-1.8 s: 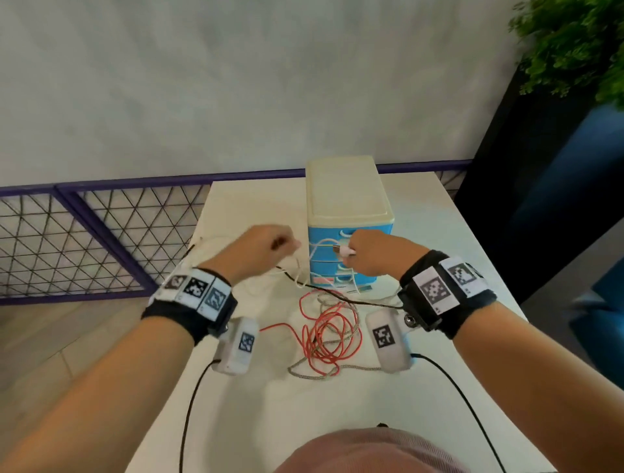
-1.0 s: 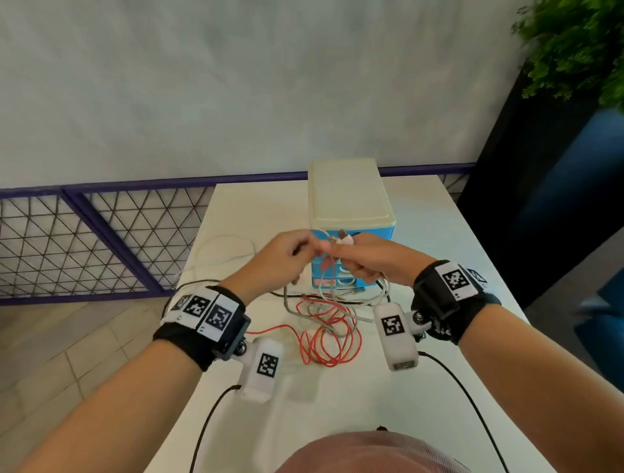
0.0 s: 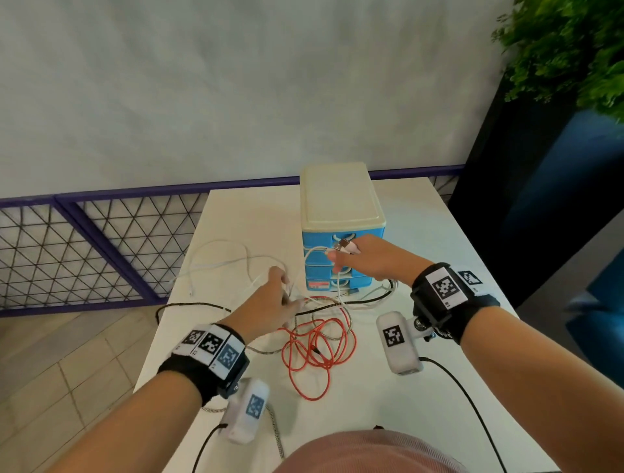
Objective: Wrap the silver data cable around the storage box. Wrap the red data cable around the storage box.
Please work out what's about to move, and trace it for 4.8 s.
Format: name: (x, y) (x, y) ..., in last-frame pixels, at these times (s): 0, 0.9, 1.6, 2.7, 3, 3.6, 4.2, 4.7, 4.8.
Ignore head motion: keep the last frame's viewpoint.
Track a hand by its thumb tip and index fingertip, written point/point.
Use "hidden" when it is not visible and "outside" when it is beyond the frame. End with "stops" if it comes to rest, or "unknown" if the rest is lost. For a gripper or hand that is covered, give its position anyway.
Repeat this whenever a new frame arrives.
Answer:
bundle of red, white, silver and black data cables: (330, 302) (328, 305) (336, 279) (349, 272) (358, 274) (341, 299) (329, 267) (321, 269) (322, 265)
left hand: (304, 300)/(291, 287) (308, 327)/(307, 326) (320, 241)/(318, 246) (337, 331)/(337, 300) (341, 344)/(347, 337) (323, 388)/(315, 391) (307, 254)/(317, 257) (326, 237)/(338, 251) (329, 237)/(339, 255)
right hand: (329, 250)/(336, 271) (327, 250)/(332, 264) (325, 224)/(310, 233) (346, 189)/(342, 202) (353, 204)/(350, 210) (346, 216)/(344, 220) (328, 202)/(313, 209) (308, 202)/(299, 218) (314, 198)/(307, 218)

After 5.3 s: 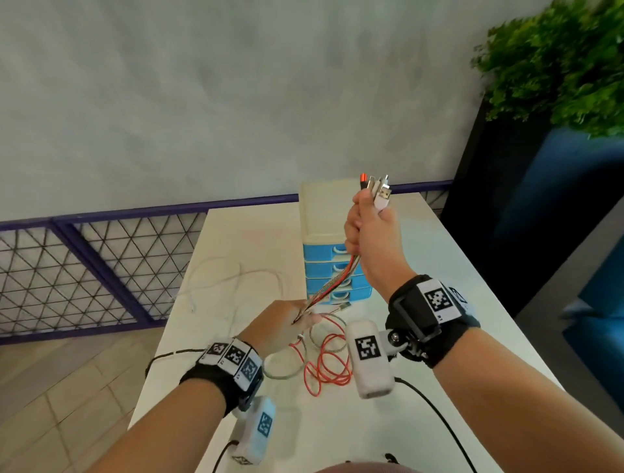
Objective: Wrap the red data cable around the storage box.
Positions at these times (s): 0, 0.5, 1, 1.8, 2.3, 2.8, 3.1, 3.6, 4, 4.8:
bundle of red, white, silver and black data cables: (336, 283) (323, 263) (290, 270) (327, 282) (339, 288) (340, 306) (340, 316) (331, 316) (342, 327) (337, 333)
left hand: (320, 315)/(308, 327) (216, 305)/(211, 309) (209, 178)/(222, 165) (344, 294)/(346, 296) (325, 300)/(317, 327) (313, 295)/(294, 328) (316, 298)/(280, 313) (327, 306)/(307, 302) (332, 307)/(300, 304) (295, 286)/(281, 307)
right hand: (366, 190)/(357, 202) (376, 165)/(366, 179) (320, 224)/(314, 240) (319, 232)/(309, 244) (362, 213)/(355, 225) (335, 231)/(330, 241) (319, 255)/(305, 264) (310, 271)/(291, 271) (307, 281)/(298, 299) (307, 299)/(310, 317)

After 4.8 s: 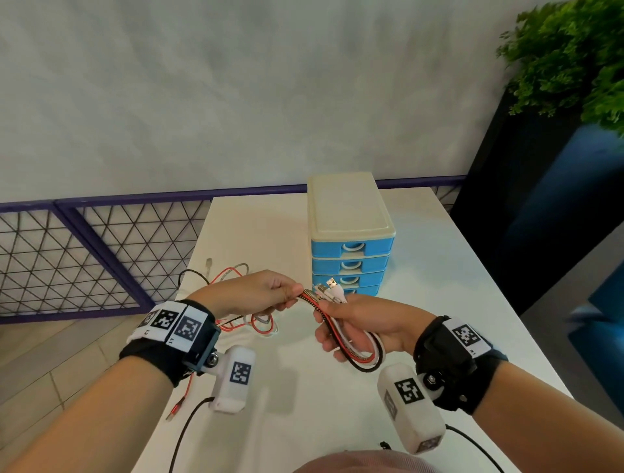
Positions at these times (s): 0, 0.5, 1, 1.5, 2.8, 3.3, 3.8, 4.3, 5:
bundle of red, white, silver and black data cables: (346, 336) (317, 299) (324, 282) (339, 284) (335, 277) (358, 286) (378, 285) (351, 304) (337, 328)
left hand: (304, 285)/(288, 307) (296, 289)/(295, 329) (302, 318)/(289, 335) (320, 293)/(308, 300) (346, 316)/(338, 333) (326, 317)/(311, 341) (304, 288)/(289, 312) (305, 289)/(297, 301) (316, 287)/(308, 290)
right hand: (316, 300)/(319, 319) (320, 290)/(324, 310) (332, 269)/(333, 287) (333, 247)/(329, 277) (337, 230)/(334, 251) (362, 217)/(359, 240) (368, 217)/(371, 240) (323, 272)/(313, 289) (307, 324)/(295, 317)

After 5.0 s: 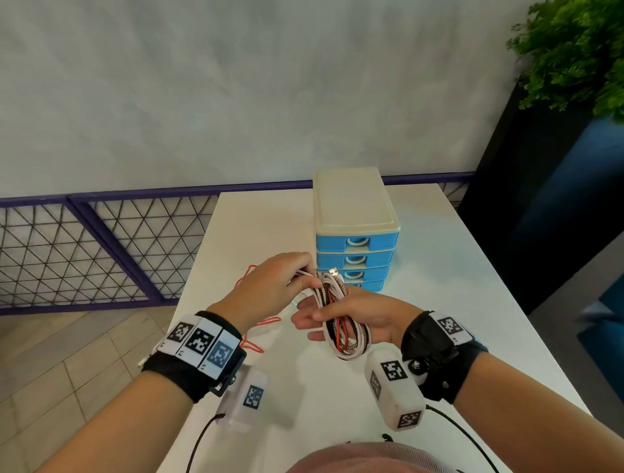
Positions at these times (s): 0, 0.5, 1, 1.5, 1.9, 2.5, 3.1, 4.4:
bundle of red, white, silver and black data cables: (340, 320) (353, 289) (344, 292) (348, 293) (350, 280) (357, 273) (384, 269) (344, 313)
left hand: (320, 279)/(312, 283) (304, 281)/(301, 321) (331, 278)/(332, 297) (337, 293)/(333, 280) (350, 299)/(331, 322) (353, 331)/(339, 346) (315, 309)/(309, 327) (319, 292)/(306, 287)
right hand: (310, 316)/(298, 309) (332, 286)/(326, 283) (329, 261)/(326, 275) (317, 267)/(321, 278) (333, 250)/(337, 263) (359, 217)/(360, 233) (371, 221)/(377, 233) (319, 310)/(316, 310)

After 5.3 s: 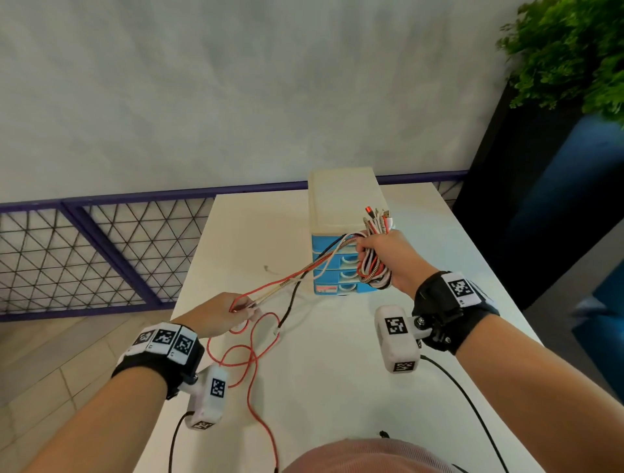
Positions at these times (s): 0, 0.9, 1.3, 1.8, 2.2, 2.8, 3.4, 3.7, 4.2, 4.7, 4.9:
bundle of red, white, silver and black data cables: (371, 256) (355, 270) (354, 269) (361, 260) (339, 266) (338, 273) (341, 262) (343, 263) (364, 260) (352, 275) (344, 297)
left hand: (254, 311)/(257, 319) (323, 272)/(319, 292) (309, 274)/(309, 290) (309, 269)/(307, 287) (332, 272)/(328, 278) (320, 292)/(327, 282) (340, 295)/(319, 311) (350, 309)/(337, 323) (336, 306)/(333, 336) (313, 315)/(304, 315) (322, 320)/(313, 316)
right hand: (362, 249)/(360, 247) (332, 276)/(334, 277) (329, 264)/(332, 268) (338, 245)/(342, 254) (325, 230)/(320, 253) (310, 257)/(303, 261) (326, 245)/(324, 257) (336, 228)/(327, 234) (354, 220)/(366, 230) (326, 260)/(331, 268) (311, 283)/(315, 290)

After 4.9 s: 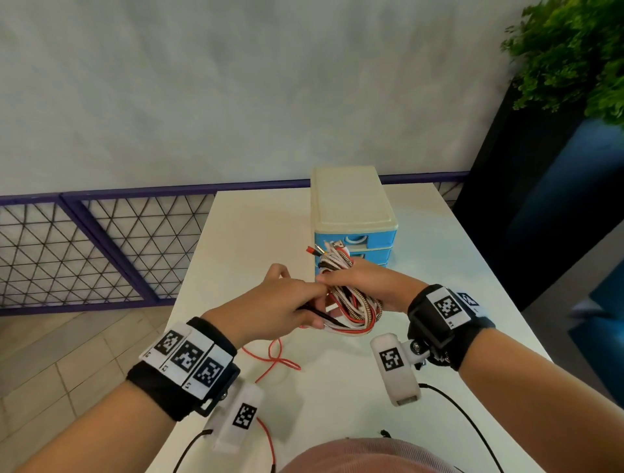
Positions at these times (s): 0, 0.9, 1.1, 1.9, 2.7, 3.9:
bundle of red, white, silver and black data cables: (348, 295) (342, 310) (355, 298) (341, 295) (357, 250) (346, 277)
left hand: (326, 317)/(317, 312) (321, 299)/(307, 273) (291, 251)/(294, 277) (342, 279)/(340, 283) (343, 290)/(354, 307) (306, 253)/(310, 274)
right hand: (316, 280)/(319, 287) (312, 317)/(313, 314) (326, 298)/(330, 297) (324, 248)/(312, 276) (347, 240)/(340, 244) (323, 274)/(323, 266)

